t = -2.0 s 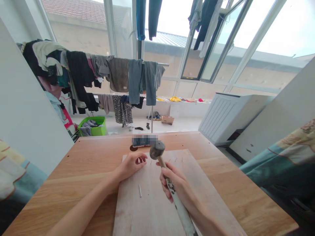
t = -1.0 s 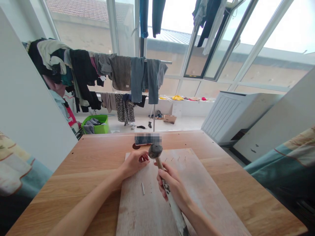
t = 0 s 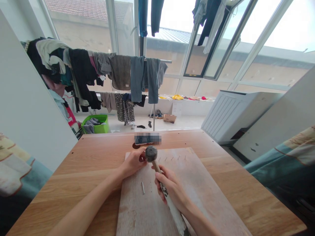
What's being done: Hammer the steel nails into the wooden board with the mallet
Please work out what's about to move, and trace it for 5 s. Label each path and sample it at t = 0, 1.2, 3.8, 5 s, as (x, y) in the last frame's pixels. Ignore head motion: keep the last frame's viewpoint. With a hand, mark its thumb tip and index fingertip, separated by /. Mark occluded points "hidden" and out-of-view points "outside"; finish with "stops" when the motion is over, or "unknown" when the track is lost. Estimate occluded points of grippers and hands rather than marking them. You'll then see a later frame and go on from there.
rubber mallet with white handle: (163, 187) (165, 185) (184, 198) (184, 198)
pale wooden board: (169, 197) (169, 197) (206, 197) (167, 194)
left hand: (145, 161)/(149, 155) (141, 161)/(144, 160) (173, 230)/(178, 211) (124, 191)/(128, 184)
right hand: (155, 172)/(152, 170) (158, 168)/(155, 165) (250, 198)/(243, 188) (220, 178)/(214, 171)

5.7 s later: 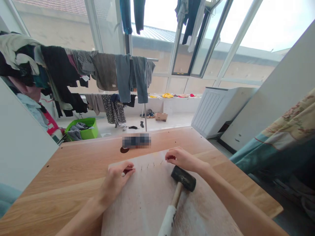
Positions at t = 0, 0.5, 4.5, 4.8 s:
rubber mallet with white handle: (175, 200) (175, 200) (195, 195) (206, 190)
steel nail: hidden hidden (146, 167) (172, 158)
left hand: (133, 169)/(134, 168) (141, 167)/(142, 167) (146, 166)/(147, 169) (170, 159)/(174, 160)
right hand: (169, 160)/(167, 163) (161, 160)/(159, 164) (190, 199)/(192, 202) (197, 193)/(199, 190)

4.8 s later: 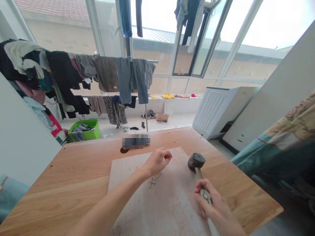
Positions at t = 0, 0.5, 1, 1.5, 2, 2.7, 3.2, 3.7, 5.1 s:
rubber mallet with white handle: (204, 191) (203, 192) (199, 184) (195, 188) (194, 186) (195, 185) (196, 186) (195, 186) (189, 185)
steel nail: hidden hidden hidden hidden hidden hidden (161, 162) (169, 159) (167, 158)
left hand: (169, 159)/(172, 160) (174, 157)/(178, 156) (175, 159)/(179, 155) (174, 159)/(179, 153) (172, 159)/(175, 153) (158, 168)/(162, 165) (156, 164)/(159, 165) (167, 161)/(170, 160) (167, 159)/(171, 153)
right hand: (195, 193)/(197, 190) (195, 188)/(198, 180) (190, 167)/(189, 161) (186, 169)/(183, 162) (186, 169)/(184, 162) (188, 169)/(185, 163) (188, 168)/(185, 162) (187, 168)/(185, 162) (181, 170)/(177, 160)

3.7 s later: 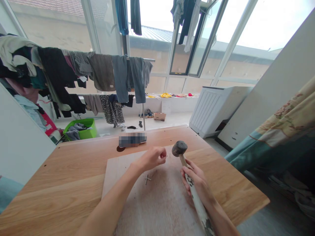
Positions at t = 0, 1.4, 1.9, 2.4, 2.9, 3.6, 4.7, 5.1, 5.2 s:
rubber mallet with white handle: (190, 182) (183, 181) (181, 181) (183, 180) (183, 181) (178, 183) stops
steel nail: hidden hidden hidden hidden hidden hidden (155, 185) (153, 158) (150, 158)
left hand: (163, 159)/(166, 158) (163, 157)/(167, 150) (161, 163)/(162, 156) (156, 159)/(160, 158) (156, 159)/(160, 158) (158, 159)/(161, 155) (149, 184)/(151, 186) (152, 160)/(156, 159) (151, 158)/(154, 158)
right hand: (182, 165)/(180, 159) (176, 166)/(173, 157) (175, 166)/(171, 159) (176, 165)/(172, 160) (176, 166)/(172, 159) (171, 170)/(167, 161) stops

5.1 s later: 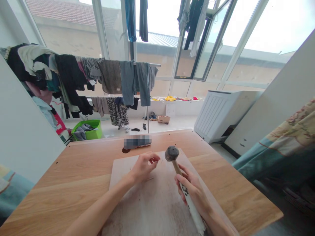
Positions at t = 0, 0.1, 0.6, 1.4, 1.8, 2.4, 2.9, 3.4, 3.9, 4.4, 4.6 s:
rubber mallet with white handle: (183, 187) (183, 188) (180, 183) (172, 188) (173, 187) (173, 187) (173, 188) (171, 184) (163, 191) (166, 189) (165, 189)
steel nail: hidden hidden hidden hidden (146, 173) (145, 170) (147, 163) (148, 163) stops
left hand: (156, 163)/(160, 163) (156, 161)/(158, 161) (155, 162)/(156, 160) (153, 164)/(158, 158) (145, 164)/(147, 161) (142, 167)/(147, 165) (145, 164)/(150, 164) (146, 166)/(151, 165) (145, 166)/(149, 163) (143, 173)/(144, 169) (139, 179)/(141, 178)
right hand: (176, 173)/(173, 165) (175, 173)/(173, 165) (172, 168)/(169, 161) (164, 177)/(161, 168) (167, 174)/(164, 166) (167, 175)/(164, 167) (167, 175)/(164, 166) (164, 171)/(162, 162) (156, 178)/(154, 168) (159, 177)/(157, 168) (159, 176)/(157, 167)

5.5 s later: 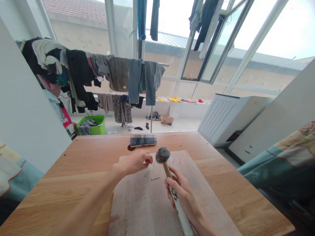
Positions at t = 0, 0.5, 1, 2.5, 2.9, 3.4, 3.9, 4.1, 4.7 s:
rubber mallet with white handle: (173, 189) (166, 190) (164, 192) (168, 190) (167, 189) (158, 190) (157, 190) (169, 185) (173, 183)
steel nail: (147, 173) (147, 173) (147, 173) (141, 164) (142, 164) (143, 163) (142, 163) (142, 165) hidden
steel nail: (155, 178) (155, 178) (155, 178) (155, 178) (155, 178) (155, 178) (155, 178) (155, 178) (147, 170)
left hand: (147, 165)/(152, 167) (148, 165)/(151, 163) (149, 166)/(150, 161) (136, 167)/(139, 170) (141, 166)/(145, 168) (142, 165)/(145, 163) (142, 166)/(145, 160) (147, 166)/(146, 161) (140, 173)/(142, 179)
right hand: (167, 176)/(164, 167) (161, 177)/(158, 166) (158, 179)/(155, 168) (163, 177)/(160, 167) (162, 177)/(159, 167) (152, 176)/(150, 166) (151, 178)/(148, 168) (165, 169)/(163, 162) (170, 167)/(169, 161)

